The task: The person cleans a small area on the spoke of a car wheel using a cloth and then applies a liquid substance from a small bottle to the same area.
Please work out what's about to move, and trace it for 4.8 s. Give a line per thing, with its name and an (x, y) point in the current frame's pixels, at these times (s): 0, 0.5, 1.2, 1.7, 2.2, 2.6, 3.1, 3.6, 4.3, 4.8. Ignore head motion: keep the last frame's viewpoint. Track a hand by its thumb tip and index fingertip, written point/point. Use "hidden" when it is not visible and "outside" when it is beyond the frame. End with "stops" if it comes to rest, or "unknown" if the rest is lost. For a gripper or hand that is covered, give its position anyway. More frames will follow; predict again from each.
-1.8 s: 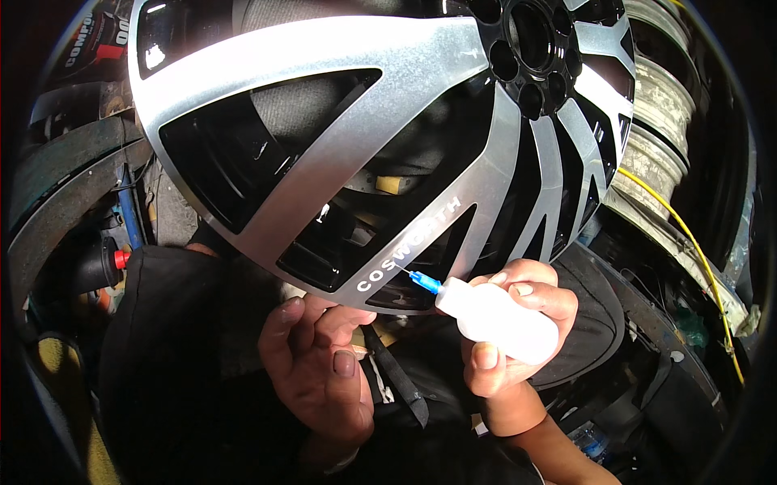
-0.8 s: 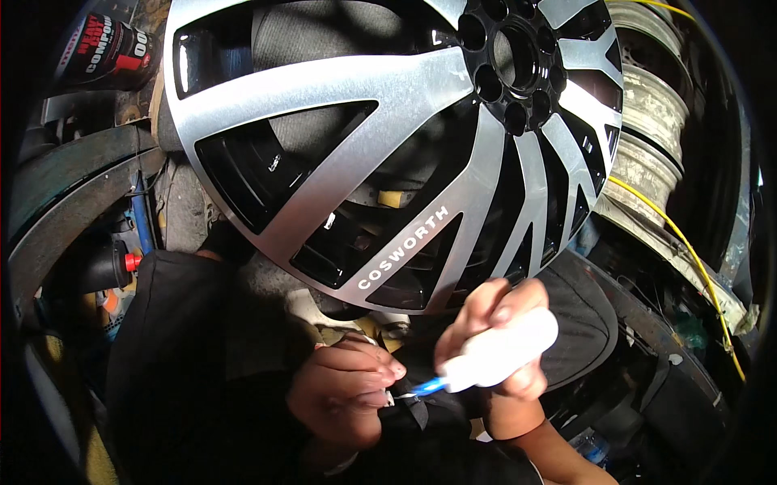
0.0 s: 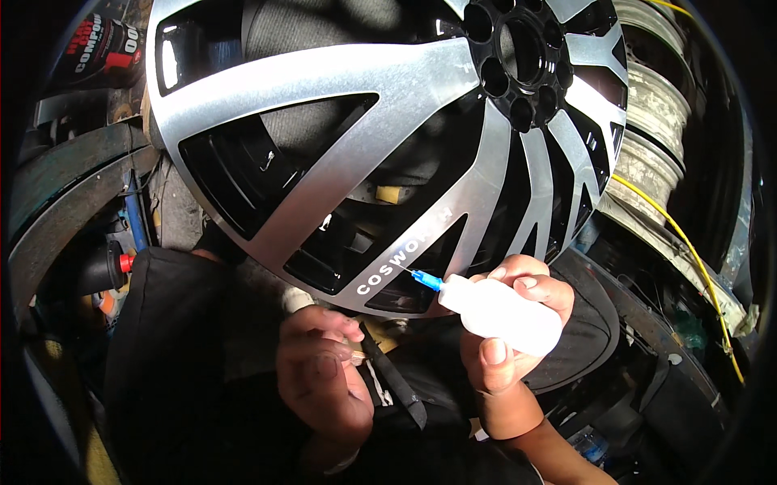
left hand: (321, 353)/(337, 341) (348, 355)/(358, 343) (347, 355)/(361, 345) (346, 356)/(360, 346) (345, 355)/(359, 346) stops

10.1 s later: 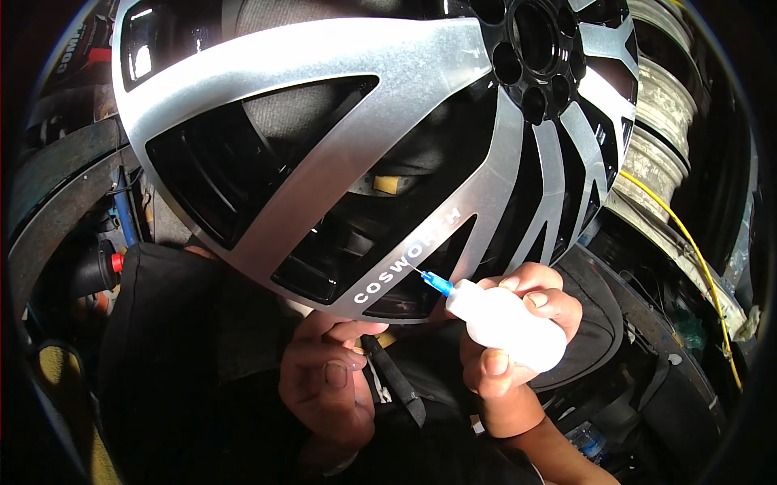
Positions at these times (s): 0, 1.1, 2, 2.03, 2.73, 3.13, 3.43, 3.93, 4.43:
white squeeze bottle with blue needle tip: (507, 324) (527, 349) (511, 318) (512, 318) (510, 320) (510, 318) stops
left hand: (339, 364)/(346, 344) (328, 412)/(349, 384) (322, 362)/(335, 348) (323, 363)/(335, 348) (332, 365)/(332, 343) (328, 366)/(330, 331) (328, 369)/(331, 338) (325, 367)/(328, 332) (325, 367)/(329, 332)
right hand: (471, 355)/(533, 293) (517, 397)/(546, 305) (472, 360)/(538, 289) (472, 360)/(537, 288) (474, 354)/(538, 292) (469, 358)/(535, 289) (469, 356)/(537, 287) (472, 355)/(539, 285) (472, 350)/(541, 284)

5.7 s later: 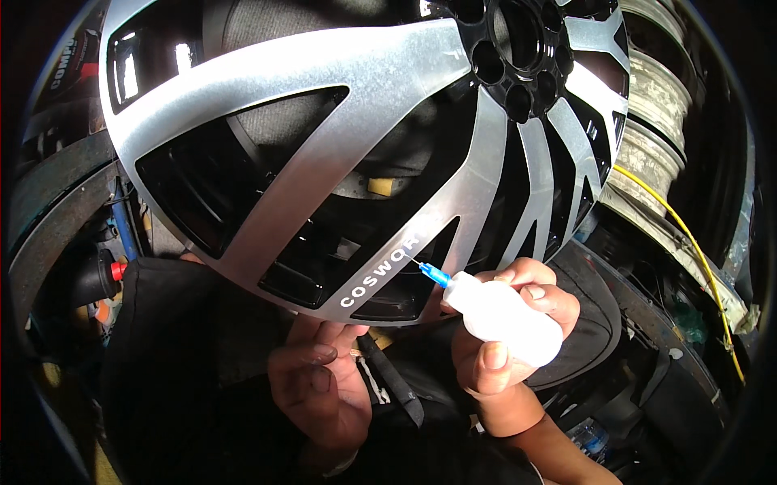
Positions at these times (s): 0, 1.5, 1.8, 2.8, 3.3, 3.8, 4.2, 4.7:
white squeeze bottle with blue needle tip: (505, 316) (497, 363) (470, 388) (507, 313) stops
left hand: (314, 370)/(318, 337) (334, 390)/(323, 362) (355, 421)/(346, 391) (330, 361)/(353, 355) (334, 363)/(354, 355) (337, 363)/(350, 359) (337, 365)/(353, 354) (338, 361)/(355, 352)
right hand: (464, 348)/(530, 284) (491, 411)/(514, 325) (451, 429)/(461, 361) (470, 340)/(533, 282) (475, 340)/(533, 283) (480, 340)/(530, 286) (478, 340)/(531, 286) (473, 341)/(530, 285)

